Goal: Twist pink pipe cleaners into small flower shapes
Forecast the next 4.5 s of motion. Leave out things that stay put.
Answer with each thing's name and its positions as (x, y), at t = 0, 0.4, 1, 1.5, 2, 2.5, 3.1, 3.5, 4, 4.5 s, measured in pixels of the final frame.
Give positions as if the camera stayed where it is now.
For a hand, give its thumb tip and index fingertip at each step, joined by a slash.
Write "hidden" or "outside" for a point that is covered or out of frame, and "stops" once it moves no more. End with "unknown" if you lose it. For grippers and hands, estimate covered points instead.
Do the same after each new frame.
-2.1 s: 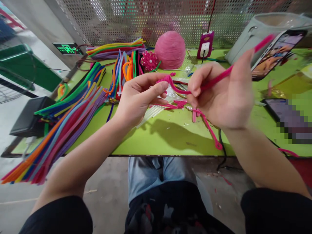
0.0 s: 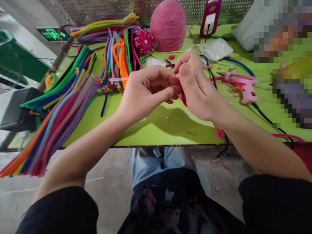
pink pipe cleaner: (182, 91) (183, 88) (184, 94) (181, 86) (173, 89) (168, 75) (179, 79) (174, 71) (170, 80) (164, 82)
left hand: (184, 90)/(176, 84) (184, 94)/(176, 81) (178, 87)/(169, 87) (164, 67)/(158, 69) (160, 59)/(144, 58) (140, 56)/(129, 47) (171, 94)/(165, 85) (189, 76)/(169, 92) (175, 90)/(173, 70) (174, 89)/(163, 84)
right hand: (182, 60)/(176, 78) (188, 59)/(172, 71) (172, 77)/(171, 81) (173, 76)/(178, 87) (162, 91)/(171, 97) (166, 86)/(174, 91) (181, 72)/(183, 76) (163, 80)/(171, 74) (161, 89)/(172, 88) (162, 91)/(171, 91)

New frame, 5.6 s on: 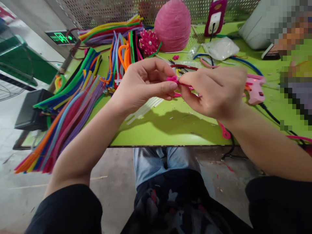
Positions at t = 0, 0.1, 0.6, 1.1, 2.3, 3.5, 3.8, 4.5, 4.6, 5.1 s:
pink pipe cleaner: (174, 80) (174, 77) (174, 80) (175, 81) (175, 92) (178, 81) (178, 78) (174, 89) (177, 89) (177, 97)
left hand: (181, 87)/(173, 77) (181, 85)/(172, 76) (180, 79)/(167, 79) (177, 91)/(178, 84) (179, 101)/(174, 101) (172, 71)/(164, 90) unknown
right hand: (184, 83)/(180, 84) (182, 83)/(178, 81) (179, 88)/(181, 86) (185, 85)/(178, 89) (178, 96)/(173, 91) (178, 84)/(179, 91) (174, 80)/(178, 93) (181, 86)/(185, 96) (177, 90)/(185, 99) (168, 88)/(184, 102)

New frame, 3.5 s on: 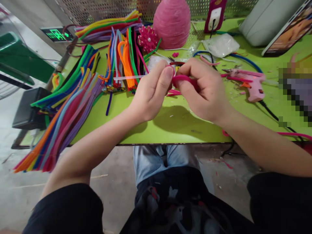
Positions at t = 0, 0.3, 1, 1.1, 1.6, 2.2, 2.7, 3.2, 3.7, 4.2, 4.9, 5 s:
pink pipe cleaner: (179, 78) (178, 75) (175, 87) (178, 87) (177, 94) (183, 89) (178, 102) (181, 106) (177, 86) (179, 85) (179, 90) (177, 94)
right hand: (179, 81)/(180, 88) (174, 77)/(179, 90) (182, 83)/(185, 93) (177, 87)/(186, 96) (169, 85)/(185, 99) (173, 88)/(178, 100) (164, 96)/(184, 105) (171, 108)/(188, 110) (186, 89)/(185, 100) (182, 77)/(182, 97) (182, 84)/(182, 90) (178, 87)/(178, 91)

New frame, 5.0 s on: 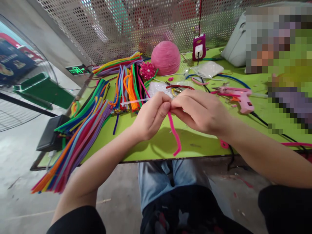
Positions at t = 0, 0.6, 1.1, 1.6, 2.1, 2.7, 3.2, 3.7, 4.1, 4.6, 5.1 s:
pink pipe cleaner: (170, 116) (170, 115) (170, 109) (168, 107) (173, 115) (168, 116) (170, 96) (171, 99) (174, 101) (173, 103) (174, 105)
left hand: (170, 107)/(172, 111) (165, 106)/(167, 106) (170, 112)/(168, 105) (169, 109)/(169, 105) (178, 98)/(169, 114) (178, 102)/(162, 116) (174, 98)/(169, 102) (172, 102)/(166, 106) (172, 105)/(168, 109) (176, 107)/(169, 109) (175, 109)/(174, 110)
right hand: (170, 110)/(172, 113) (169, 106)/(168, 108) (170, 107)/(172, 111) (169, 108)/(179, 112) (176, 106)/(178, 115) (163, 119)/(175, 120) (177, 97)/(178, 101) (168, 104)/(176, 105) (173, 108)/(177, 105) (171, 98)/(179, 108) (168, 111)/(177, 111)

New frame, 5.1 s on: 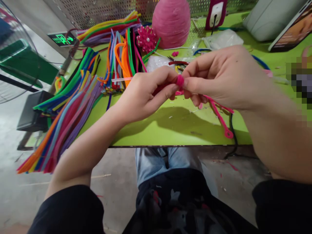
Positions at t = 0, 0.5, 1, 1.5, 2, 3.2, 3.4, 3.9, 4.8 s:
pink pipe cleaner: (179, 81) (179, 83) (178, 67) (176, 82) (173, 75) (192, 44) (174, 60) (174, 66) (173, 65)
left hand: (180, 87)/(178, 89) (190, 92)/(175, 97) (188, 68)/(169, 89) (190, 76)/(164, 99) (182, 72)/(163, 91) (164, 48)/(178, 69) (183, 63)/(177, 83) (181, 74)/(171, 90) (183, 78)/(169, 91)
right hand: (171, 89)/(182, 91) (174, 90)/(183, 92) (166, 74)/(182, 81) (173, 97)/(170, 93) (177, 78)/(174, 84) (208, 51)/(192, 60) (188, 66)/(174, 71) (183, 73)/(176, 79) (170, 79)/(177, 82)

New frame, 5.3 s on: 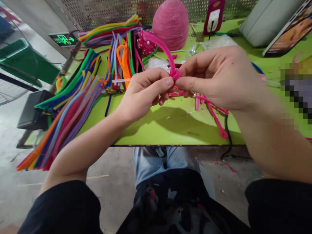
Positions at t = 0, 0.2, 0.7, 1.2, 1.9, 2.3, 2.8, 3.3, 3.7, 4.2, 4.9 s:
pink pipe cleaner: (174, 72) (175, 72) (174, 80) (177, 78) (174, 79) (168, 80) (175, 70) (176, 81) (175, 91) (172, 76) (175, 75)
left hand: (176, 76)/(167, 94) (176, 76)/(170, 94) (179, 88)/(168, 95) (187, 93)/(168, 96) (180, 79)/(162, 94) (169, 82)/(159, 93) (178, 79)/(168, 91) (185, 91)/(169, 93) (181, 103)/(170, 103) (183, 80)/(162, 91) (185, 87)/(168, 94)
right hand: (174, 88)/(176, 86) (178, 83)/(179, 85) (177, 90)/(184, 94) (171, 95)/(192, 92) (173, 86)/(183, 95) (161, 95)/(178, 97) (173, 80)/(175, 87) (182, 76)/(176, 78) (171, 95)/(173, 90) (177, 82)/(172, 84) (177, 70)/(184, 81)

